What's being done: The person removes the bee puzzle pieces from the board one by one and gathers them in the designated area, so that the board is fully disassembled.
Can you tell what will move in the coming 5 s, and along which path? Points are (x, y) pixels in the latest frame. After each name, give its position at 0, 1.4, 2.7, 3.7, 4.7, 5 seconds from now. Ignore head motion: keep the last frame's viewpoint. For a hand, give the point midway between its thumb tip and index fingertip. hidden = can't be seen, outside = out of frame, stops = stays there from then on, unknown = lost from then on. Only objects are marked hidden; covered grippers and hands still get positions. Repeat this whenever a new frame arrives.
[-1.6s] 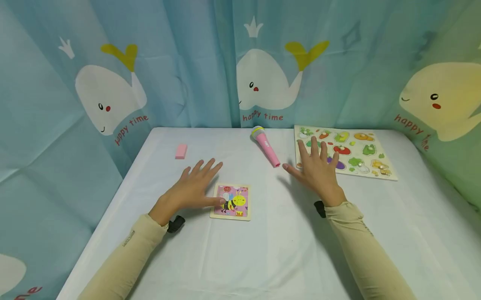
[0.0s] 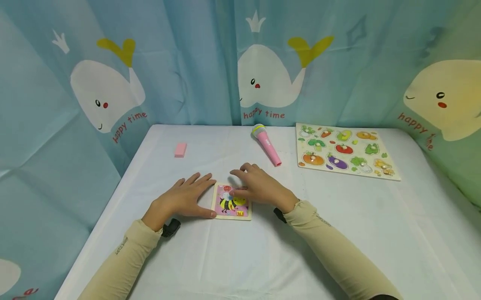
pink corner puzzle piece: (221, 189) (220, 190) (237, 185) (283, 175) (310, 174) (309, 176)
right hand: (240, 184) (227, 192) (251, 182) (295, 171) (323, 169) (322, 172)

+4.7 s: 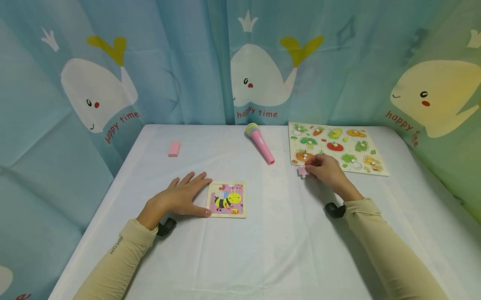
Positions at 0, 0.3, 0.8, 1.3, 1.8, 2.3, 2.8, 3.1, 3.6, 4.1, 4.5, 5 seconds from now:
right hand: (315, 167) (314, 169) (308, 168) (284, 171) (260, 177) (240, 186) (233, 191) (234, 192) (234, 193) (233, 194) (233, 191) (236, 187)

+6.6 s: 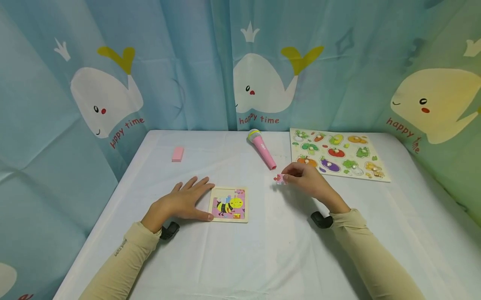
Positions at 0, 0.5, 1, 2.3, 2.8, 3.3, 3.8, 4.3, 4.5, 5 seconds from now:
puzzle piece with red flower: (279, 178) (297, 175) (312, 175) (310, 179) (314, 179) stops
right hand: (292, 177) (310, 173) (324, 173) (319, 172) (292, 173) (271, 180) (254, 188) (246, 197) stops

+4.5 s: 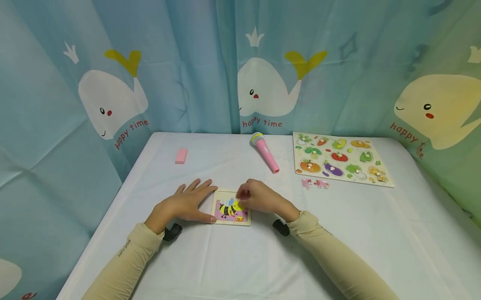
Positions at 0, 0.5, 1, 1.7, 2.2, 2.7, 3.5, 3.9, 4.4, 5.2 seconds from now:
pink and yellow corner puzzle piece: (242, 197) (242, 197) (241, 193) (252, 193) (271, 189) (288, 184) (321, 184) (330, 184) (335, 187) hidden
right hand: (248, 202) (250, 202) (249, 194) (264, 188) (282, 183) (298, 181) (328, 179) (338, 180) (347, 182) (323, 177)

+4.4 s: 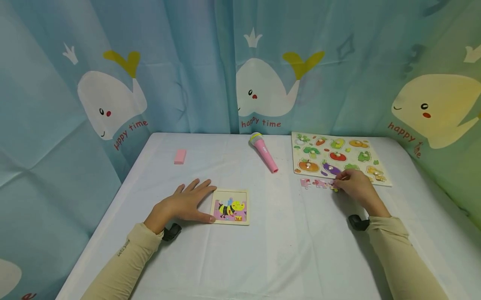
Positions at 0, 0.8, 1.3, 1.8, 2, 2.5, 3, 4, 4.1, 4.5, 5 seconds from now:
right hand: (345, 181) (321, 176) (304, 175) (288, 178) (281, 180) (261, 188) (242, 197) (233, 206) (233, 206) (233, 203) (232, 201)

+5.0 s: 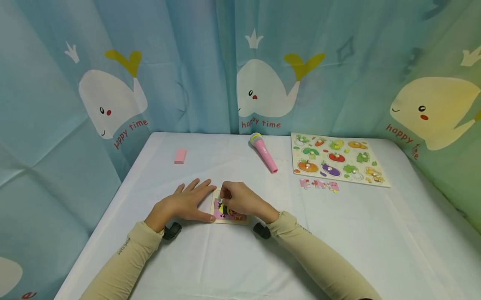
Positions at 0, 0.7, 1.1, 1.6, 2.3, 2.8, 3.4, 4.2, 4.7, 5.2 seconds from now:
puzzle piece with bee's striped tail: (219, 204) (220, 204) (220, 201) (234, 199) (260, 193) (284, 191) (298, 189) (307, 185) (306, 192) (308, 193)
right hand: (232, 201) (232, 200) (233, 196) (248, 194) (274, 190) (297, 188) (310, 186) (322, 183) (320, 189) (321, 190)

